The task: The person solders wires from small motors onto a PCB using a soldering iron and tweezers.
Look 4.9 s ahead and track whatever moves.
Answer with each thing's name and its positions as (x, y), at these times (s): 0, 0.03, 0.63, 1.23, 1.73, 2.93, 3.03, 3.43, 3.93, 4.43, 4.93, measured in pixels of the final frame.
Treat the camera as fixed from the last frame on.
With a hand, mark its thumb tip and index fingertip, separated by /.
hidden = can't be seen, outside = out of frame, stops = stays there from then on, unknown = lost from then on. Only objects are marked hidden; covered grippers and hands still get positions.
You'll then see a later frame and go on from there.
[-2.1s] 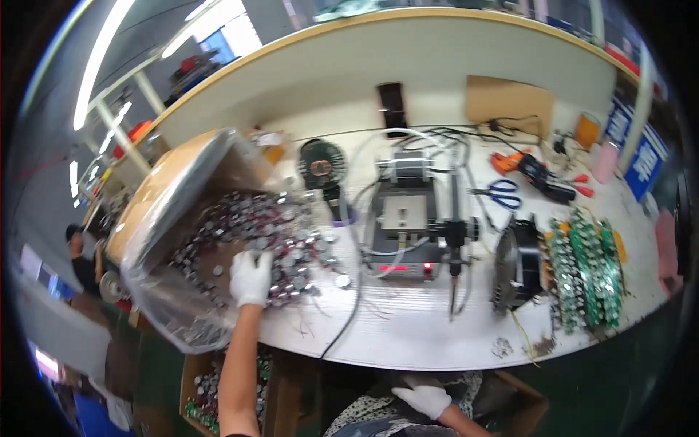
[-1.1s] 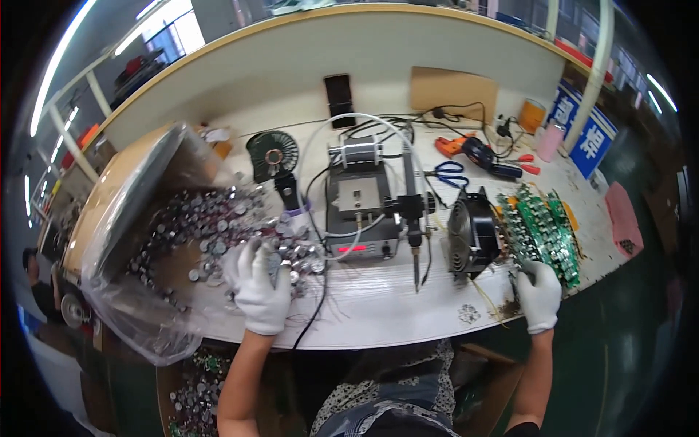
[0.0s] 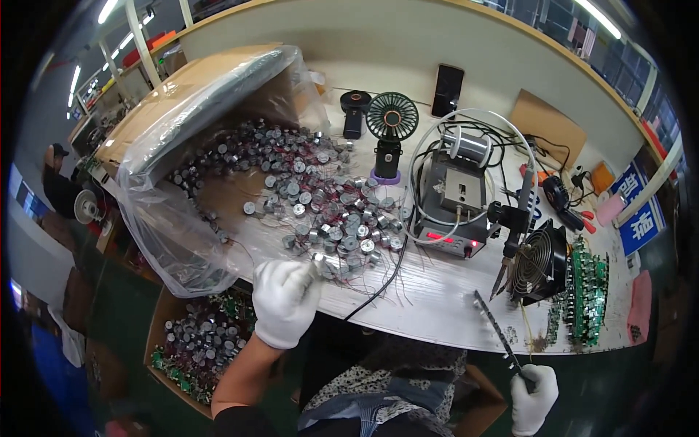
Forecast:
long green PCB strip: (497, 333) (497, 330) (479, 304) (481, 304) (478, 302) (482, 302) (484, 303) (475, 303) (483, 289) (498, 269) (500, 258)
small silver motor with wires: (317, 262) (317, 259) (322, 227) (449, 309) (452, 308) (455, 307) (455, 304) (459, 303) (459, 302) (461, 301) (458, 293)
left hand: (319, 279)/(323, 267) (314, 273)/(319, 259) (317, 234)/(322, 227) (439, 328)/(442, 318) (446, 329)/(447, 324) (448, 319)/(443, 316) (447, 315)/(443, 313) (452, 317)/(450, 319) (457, 321)/(453, 320) (459, 315)/(455, 316) (458, 303)/(455, 303)
right hand: (520, 376)/(528, 368) (517, 373)/(525, 365) (490, 344)/(501, 333) (472, 344)/(482, 327) (470, 344)/(477, 329) (465, 351)/(479, 329) (467, 350)/(485, 325) (472, 346)/(482, 323) (467, 344)/(483, 310) (471, 329)/(492, 300) (475, 312)/(495, 286)

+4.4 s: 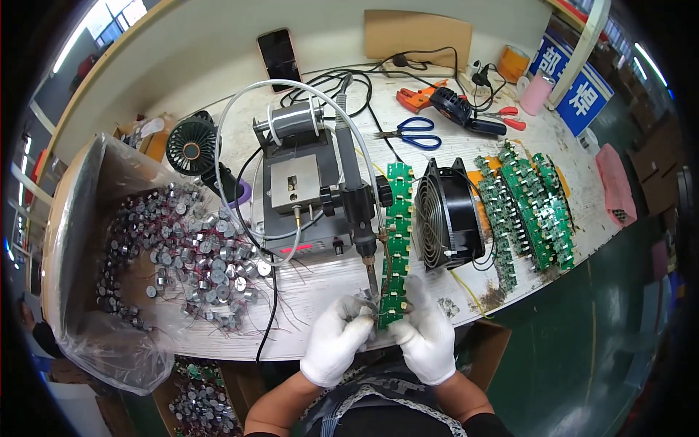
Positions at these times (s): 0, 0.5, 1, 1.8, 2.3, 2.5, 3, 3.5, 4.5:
long green PCB strip: (398, 243) (394, 230) (396, 230) (400, 230) (398, 231) (397, 231) (397, 229) (391, 237) (394, 266)
left hand: (367, 315)/(368, 314) (361, 303)/(362, 300) (363, 303)/(363, 297) (363, 302)/(362, 299) (363, 301)/(363, 295) (364, 302)/(363, 300) (364, 306)/(356, 304) (363, 310)/(359, 302) (358, 328)/(355, 319)
right hand: (389, 325)/(406, 279) (384, 308)/(404, 261) (387, 307)/(406, 255) (384, 306)/(407, 255) (385, 310)/(405, 259) (384, 312)/(404, 262) (380, 312)/(404, 263) (379, 316)/(402, 268) (399, 319)/(411, 276)

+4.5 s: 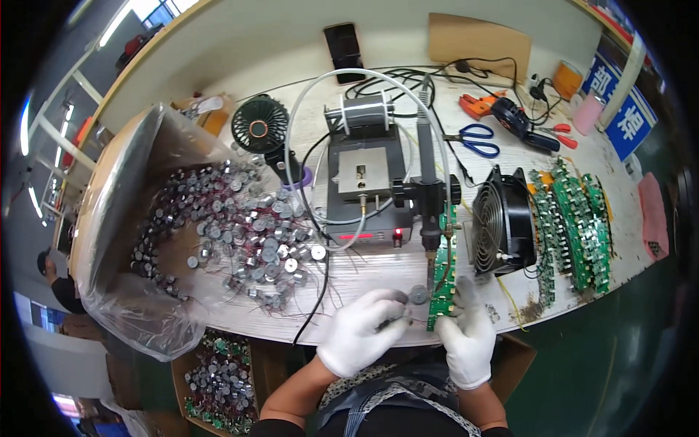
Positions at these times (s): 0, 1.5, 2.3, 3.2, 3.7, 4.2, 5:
long green PCB strip: (444, 265) (443, 264) (437, 264) stops
small silver motor with wires: (318, 252) hidden (374, 314) (361, 297) (362, 297) (362, 297) hidden
left hand: (402, 321)/(400, 312) (359, 333)/(362, 325) (376, 314)/(370, 310) (406, 321)/(404, 286) (398, 330)/(405, 316) (398, 317)/(405, 309) (406, 323)/(400, 315)
right hand: (441, 318)/(458, 277) (437, 317)/(448, 284) (431, 318)/(435, 297) (422, 325)/(425, 311) (425, 326)/(426, 314) (426, 326)/(428, 307) (425, 327)/(427, 308)

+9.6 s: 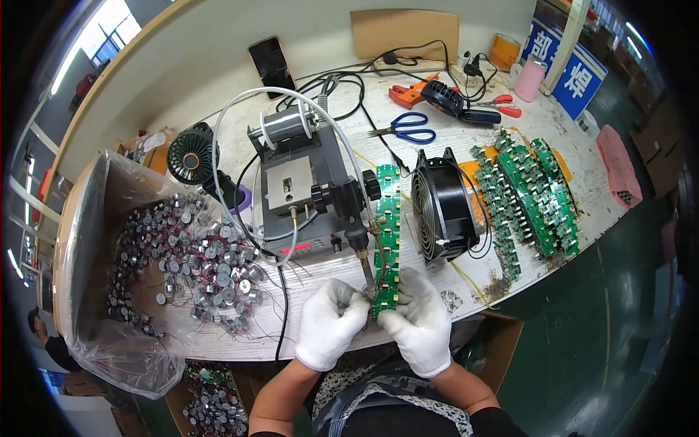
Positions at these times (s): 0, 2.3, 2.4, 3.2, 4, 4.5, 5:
right hand: (381, 315)/(399, 269) (379, 322)/(392, 278) (379, 325)/(389, 278) (382, 321)/(395, 275) (382, 320)/(388, 276) (381, 319)/(393, 275) (386, 323)/(387, 282)

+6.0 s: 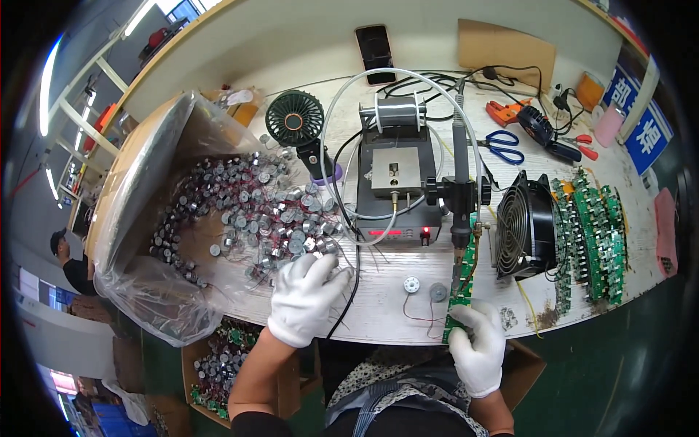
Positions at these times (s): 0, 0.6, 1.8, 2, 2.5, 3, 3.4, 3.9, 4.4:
small silver motor with wires: (328, 248) (351, 263) (380, 290) (385, 295) (389, 300) (394, 300) hidden hidden hidden
left hand: (332, 287)/(343, 275) (349, 273)/(349, 271) (412, 309)/(419, 301) (422, 312)/(430, 301) (424, 319)/(434, 306) (431, 332)/(434, 317) (421, 324)/(419, 316) (417, 317)/(414, 313) (423, 315)/(416, 310)
right hand: (457, 330)/(456, 312) (454, 331)/(455, 313) (449, 332)/(451, 310) (445, 332)/(453, 310) (442, 333)/(452, 317) (446, 333)/(450, 323) (446, 335)/(452, 319) (444, 336)/(453, 314) (441, 338)/(445, 320)

